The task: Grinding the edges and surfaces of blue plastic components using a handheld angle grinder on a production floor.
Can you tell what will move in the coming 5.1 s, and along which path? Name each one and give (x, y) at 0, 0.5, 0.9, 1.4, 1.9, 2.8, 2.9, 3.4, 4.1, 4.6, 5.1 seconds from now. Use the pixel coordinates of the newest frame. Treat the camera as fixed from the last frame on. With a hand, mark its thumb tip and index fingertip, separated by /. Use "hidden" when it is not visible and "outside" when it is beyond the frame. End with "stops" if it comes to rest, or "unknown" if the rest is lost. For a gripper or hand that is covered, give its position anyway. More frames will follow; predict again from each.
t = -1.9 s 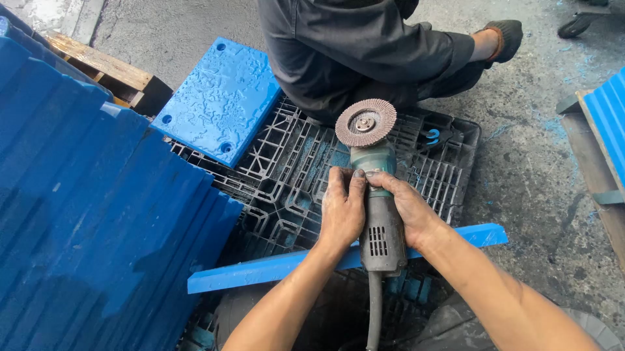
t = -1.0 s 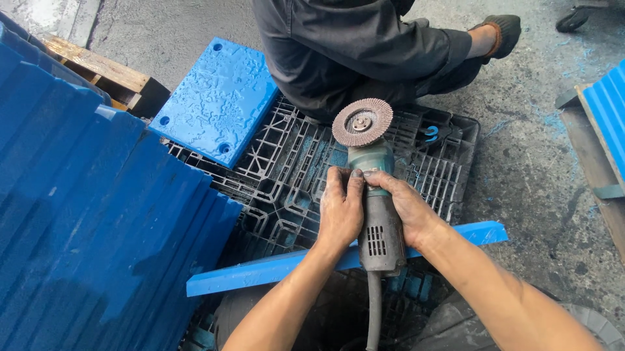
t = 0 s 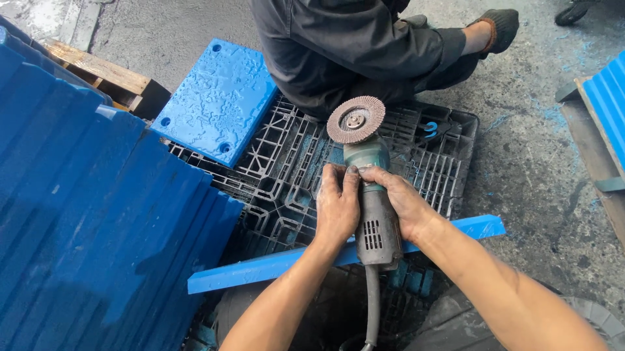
angle grinder with flap disc: (371, 182) (372, 183) (371, 186) (367, 197) (367, 202) (372, 197) (370, 197) (369, 194) (370, 202) stops
left hand: (354, 171)/(348, 175) (354, 170)/(348, 174) (353, 172)/(338, 169) outside unknown
right hand: (365, 173)/(354, 179) (366, 172)/(355, 178) (370, 174)/(359, 176) (360, 182)/(351, 194) (361, 188)/(351, 204) (371, 189)/(359, 194) (370, 188)/(358, 195) (375, 185)/(363, 193) (368, 189)/(355, 197) (369, 189)/(362, 203) (366, 192)/(357, 203)

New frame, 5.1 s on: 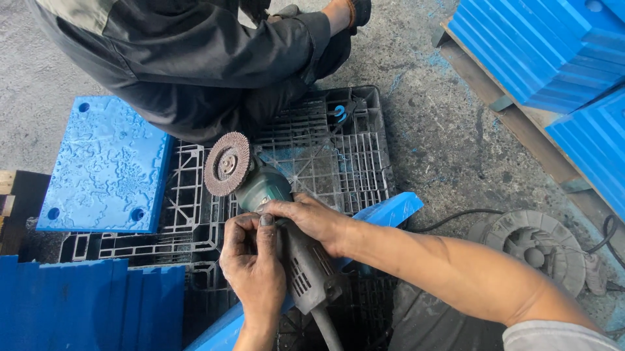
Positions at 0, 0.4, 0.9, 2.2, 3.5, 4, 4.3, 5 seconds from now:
angle grinder with flap disc: (278, 219) (278, 220) (275, 221) (272, 218) (275, 224) (273, 219) (268, 221) (258, 187)
left hand: (268, 221)/(265, 227) (268, 221)/(265, 227) (266, 223)/(264, 228) (265, 220)/(260, 231) (269, 223)/(266, 232) (266, 218)/(263, 227) (259, 231)/(256, 238) (251, 222)/(253, 218)
right hand: (267, 209)/(265, 224) (267, 210)/(266, 226) (265, 209)/(260, 222) (268, 207)/(255, 221) (267, 211)/(260, 228) (264, 205)/(258, 217) (277, 201)/(269, 213) (272, 157)/(264, 169)

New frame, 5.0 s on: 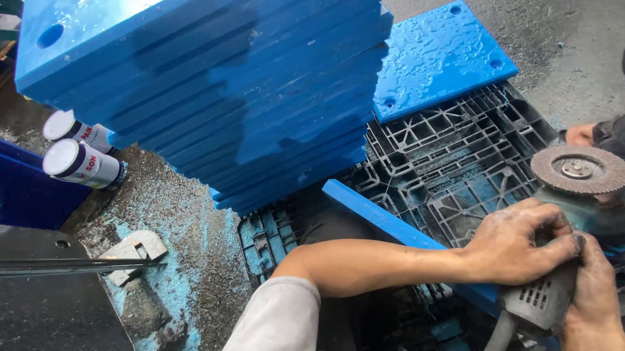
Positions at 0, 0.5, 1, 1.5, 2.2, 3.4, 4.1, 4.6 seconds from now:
left hand: (571, 248)/(555, 244) (571, 244)/(552, 240) (582, 243)/(562, 237) (582, 240)/(560, 236) (576, 236)/(556, 232) (577, 240)/(551, 237) (568, 241)/(553, 238) (578, 233)/(557, 227)
right hand: (577, 235)/(552, 228) (572, 229)/(546, 223) (562, 232)/(537, 223) (564, 234)/(535, 222) (556, 231)/(531, 221) (561, 233)/(535, 224) (572, 229)/(542, 222) (571, 228)/(550, 223)

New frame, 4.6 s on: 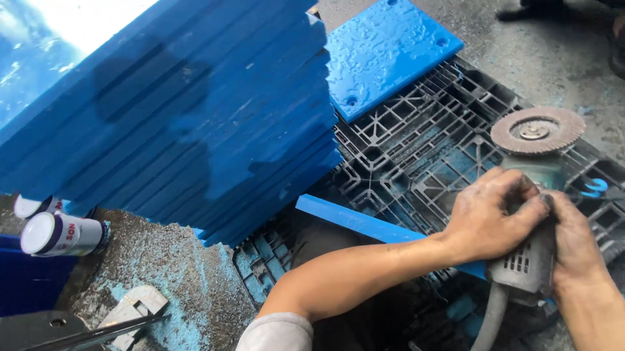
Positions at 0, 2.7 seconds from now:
angle grinder with flap disc: (529, 202) (566, 212)
left hand: (546, 205)/(527, 202) (545, 263)/(550, 218)
right hand: (548, 192)/(527, 192) (615, 187)/(566, 180)

